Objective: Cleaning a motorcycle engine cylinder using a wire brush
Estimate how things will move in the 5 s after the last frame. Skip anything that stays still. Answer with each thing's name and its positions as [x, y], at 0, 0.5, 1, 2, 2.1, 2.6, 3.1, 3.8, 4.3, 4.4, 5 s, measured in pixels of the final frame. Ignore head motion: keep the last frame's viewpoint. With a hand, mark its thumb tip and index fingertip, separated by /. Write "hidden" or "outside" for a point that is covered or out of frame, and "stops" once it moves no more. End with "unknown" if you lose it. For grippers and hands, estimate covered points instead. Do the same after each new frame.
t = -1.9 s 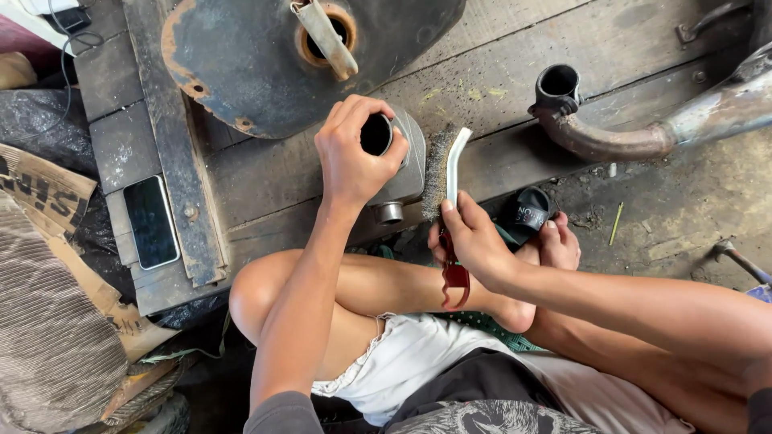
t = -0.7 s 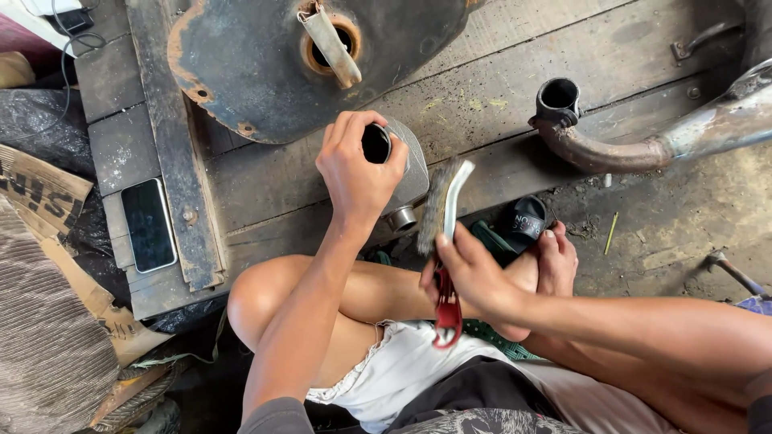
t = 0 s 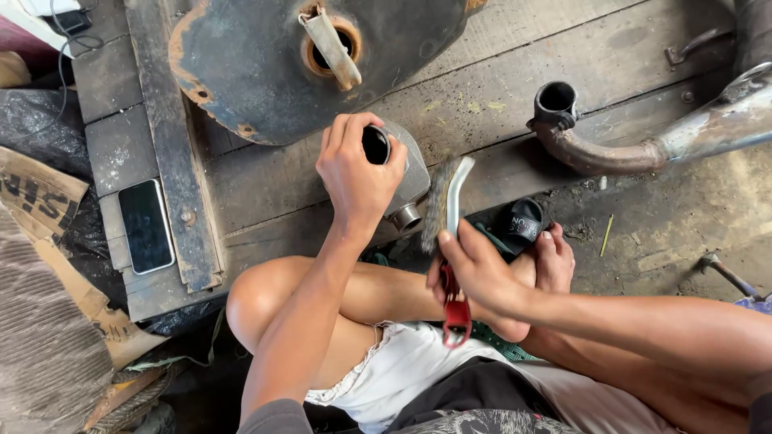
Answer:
red-handled wire brush: [452, 244] [451, 229] [453, 226] [540, 190] [555, 197] [497, 217] [469, 176] [625, 274] [564, 198] [539, 182] [521, 174]
grey metal engine cylinder: [394, 169] [393, 171] [395, 171] [394, 173] [389, 174] [388, 175] [386, 171] [401, 199] [408, 195] [412, 195] [423, 203]
left hand: [388, 139]/[381, 128] [390, 140]/[381, 130] [392, 139]/[382, 129] [406, 160]/[386, 125] [394, 150]/[380, 129] [395, 155]/[390, 136] [400, 168]/[395, 147] [415, 180]/[406, 175] [430, 174]/[404, 147] [430, 183]/[401, 146] [433, 172]/[424, 149]
right hand: [448, 230]/[438, 241] [450, 215]/[437, 225] [449, 213]/[438, 220] [540, 208]/[528, 180] [555, 213]/[541, 181] [505, 229]/[474, 184] [474, 190]/[454, 144] [631, 325]/[581, 236] [596, 221]/[555, 177] [563, 201]/[523, 163] [544, 186]/[503, 155]

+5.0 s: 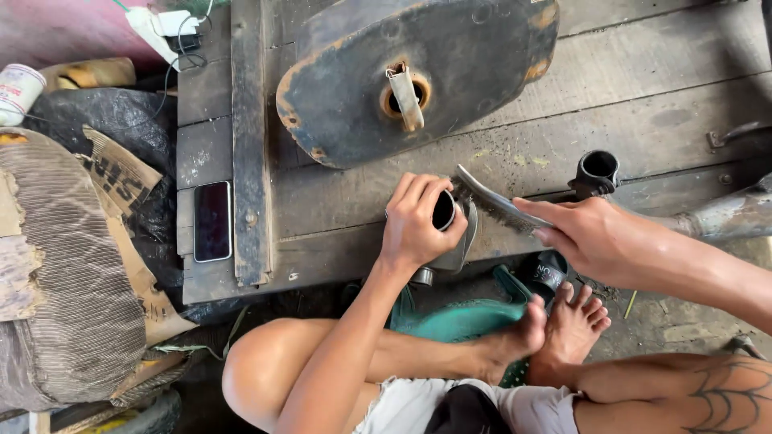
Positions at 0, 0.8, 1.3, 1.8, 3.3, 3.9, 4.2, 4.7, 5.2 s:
red-handled wire brush: [531, 219] [529, 207] [508, 204] [507, 197] [511, 220] [462, 235] [456, 237] [456, 250] [464, 256]
grey metal engine cylinder: [442, 229] [435, 217] [432, 218] [428, 209] [428, 216] [434, 206] [449, 194] [391, 206] [429, 198]
left hand: [455, 204]/[452, 183] [450, 201]/[447, 175] [446, 197]/[443, 177] [442, 192]/[437, 164] [437, 205]/[422, 177] [424, 187]/[431, 154] [432, 168]/[435, 140] [418, 165]/[420, 148] [425, 154]/[434, 139]
right hand: [550, 233]/[518, 200] [542, 230]/[511, 194] [524, 226]/[497, 188] [528, 216]/[494, 177] [570, 239]/[520, 216] [497, 252]/[466, 232] [489, 252]/[456, 236] [492, 265]/[458, 249] [476, 288]/[451, 268]

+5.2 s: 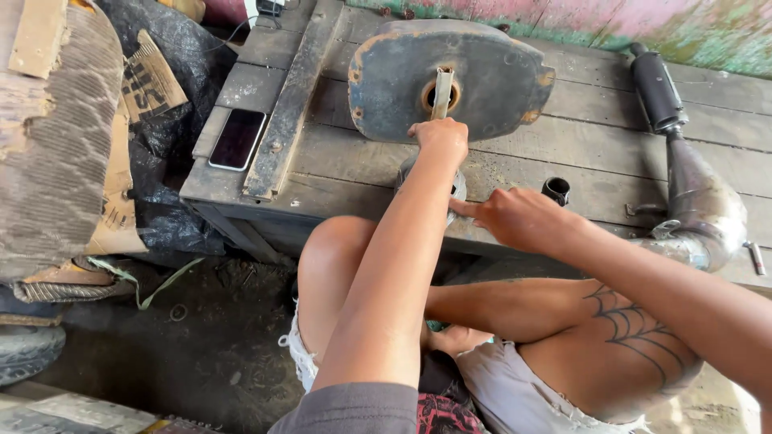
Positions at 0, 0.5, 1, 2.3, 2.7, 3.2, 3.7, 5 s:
red-handled wire brush: [466, 209] [476, 205] [494, 199] [495, 187] [484, 190] [484, 192] [483, 188] [494, 194]
grey metal engine cylinder: [434, 188] [416, 168] [446, 184] [475, 147] [460, 135] [462, 137] [462, 138] [463, 154]
motorcycle exhaust pipe: [703, 237] [703, 237] [703, 237] [703, 237] [703, 237] [703, 237] [683, 232] [697, 213]
left hand: [445, 148]/[450, 145] [453, 134]/[449, 136] [440, 160]/[445, 147] [475, 195]/[487, 145] [468, 190]/[485, 179] [474, 190]/[480, 183] [475, 188]/[478, 183] [485, 199]/[477, 195]
right hand: [478, 220]/[457, 212] [491, 216]/[486, 214] [514, 210]/[490, 197] [511, 193]/[504, 175] [551, 173]/[554, 146] [625, 252]/[634, 214] [613, 251]/[618, 223] [603, 203]/[616, 171]

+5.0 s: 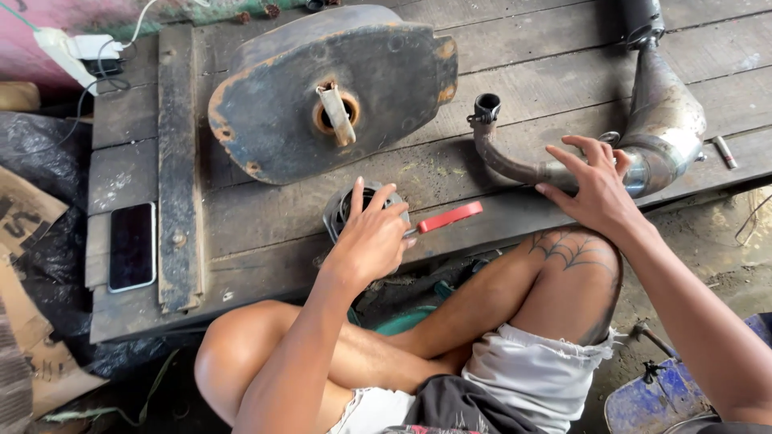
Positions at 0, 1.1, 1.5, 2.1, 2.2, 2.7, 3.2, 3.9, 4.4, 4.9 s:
red-handled wire brush: [416, 230] [441, 208] [436, 217] [449, 222] [442, 221] [411, 193] [421, 197] [434, 223] [428, 232] [419, 233]
grey metal engine cylinder: [358, 213] [348, 232] [348, 232] [348, 232] [355, 218] stops
motorcycle exhaust pipe: [651, 162] [619, 152] stops
left hand: [407, 241]/[399, 236] [421, 218]/[424, 218] [405, 207]/[414, 212] [362, 221]/[336, 159] [367, 226]/[338, 160] [378, 225]/[350, 167] [375, 222]/[351, 182] stops
right hand: [542, 192]/[548, 151] [527, 232]/[535, 189] [437, 236]/[432, 209] [452, 237]/[449, 209] [447, 237]/[444, 206] [416, 211]/[407, 177] [430, 215]/[415, 187] [441, 238]/[431, 211] [435, 248]/[431, 219] [422, 254]/[423, 222]

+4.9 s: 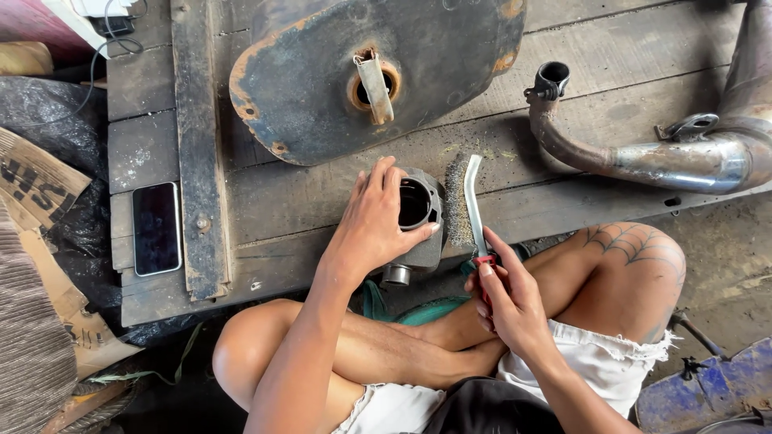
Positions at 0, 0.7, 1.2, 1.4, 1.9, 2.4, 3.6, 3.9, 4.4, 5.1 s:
red-handled wire brush: [481, 246] [485, 273] [509, 298] [487, 282] [467, 279] [483, 261] [519, 247] [471, 267] [532, 276] [476, 248]
grey metal engine cylinder: [411, 221] [413, 221] [391, 238] [387, 237] [379, 238] [382, 239] [381, 238] [380, 237] [386, 239] [390, 243]
left hand: [428, 228]/[401, 181] [430, 231]/[403, 181] [403, 203]/[409, 169] [388, 197]/[408, 176] [401, 215]/[407, 176] [401, 210]/[410, 172] [403, 227]/[413, 170] [407, 233]/[410, 173] [406, 233]/[394, 179] [407, 259]/[383, 195]
right hand: [486, 272]/[486, 232] [486, 300]/[491, 257] [516, 326]/[516, 289] [525, 301]/[495, 282] [507, 307]/[476, 277] [528, 282]/[503, 266] [555, 272]/[537, 257] [514, 285]/[486, 270] [555, 296]/[535, 251] [485, 269]/[480, 229]

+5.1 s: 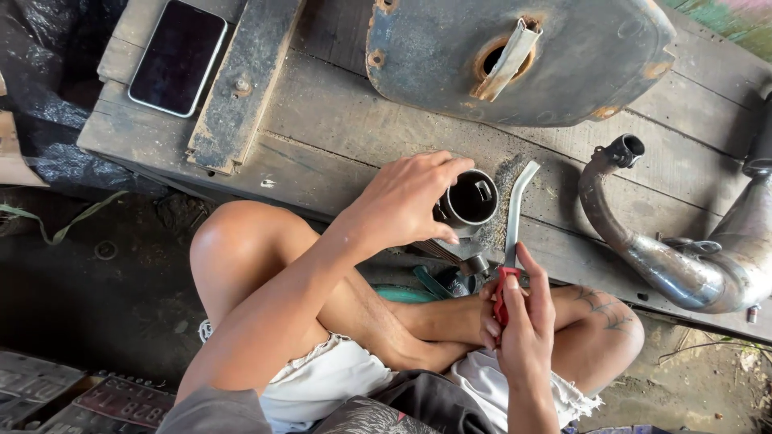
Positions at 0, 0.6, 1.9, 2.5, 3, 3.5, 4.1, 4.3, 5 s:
red-handled wire brush: [509, 258] [504, 248] [495, 264] [513, 232] [512, 218] [507, 212] [501, 230] [503, 242] [513, 208]
grey metal engine cylinder: [463, 216] [464, 212] [464, 211] [469, 210] [470, 209] [473, 208] [471, 207] [472, 203] [475, 202]
left hand: [449, 236]/[468, 167] [449, 230]/[477, 164] [452, 235]/[472, 166] [454, 237]/[467, 173] [458, 234]/[467, 165] [455, 226]/[465, 172] [458, 228]/[463, 169] [460, 225]/[462, 165] [468, 222]/[463, 168]
right hand: [513, 280]/[519, 243] [499, 274]/[514, 236] [483, 284]/[508, 249] [501, 254]/[521, 223] [498, 243]/[526, 214] [489, 250]/[516, 208] [482, 269]/[508, 222] [484, 281]/[512, 233] [499, 252]/[519, 205]

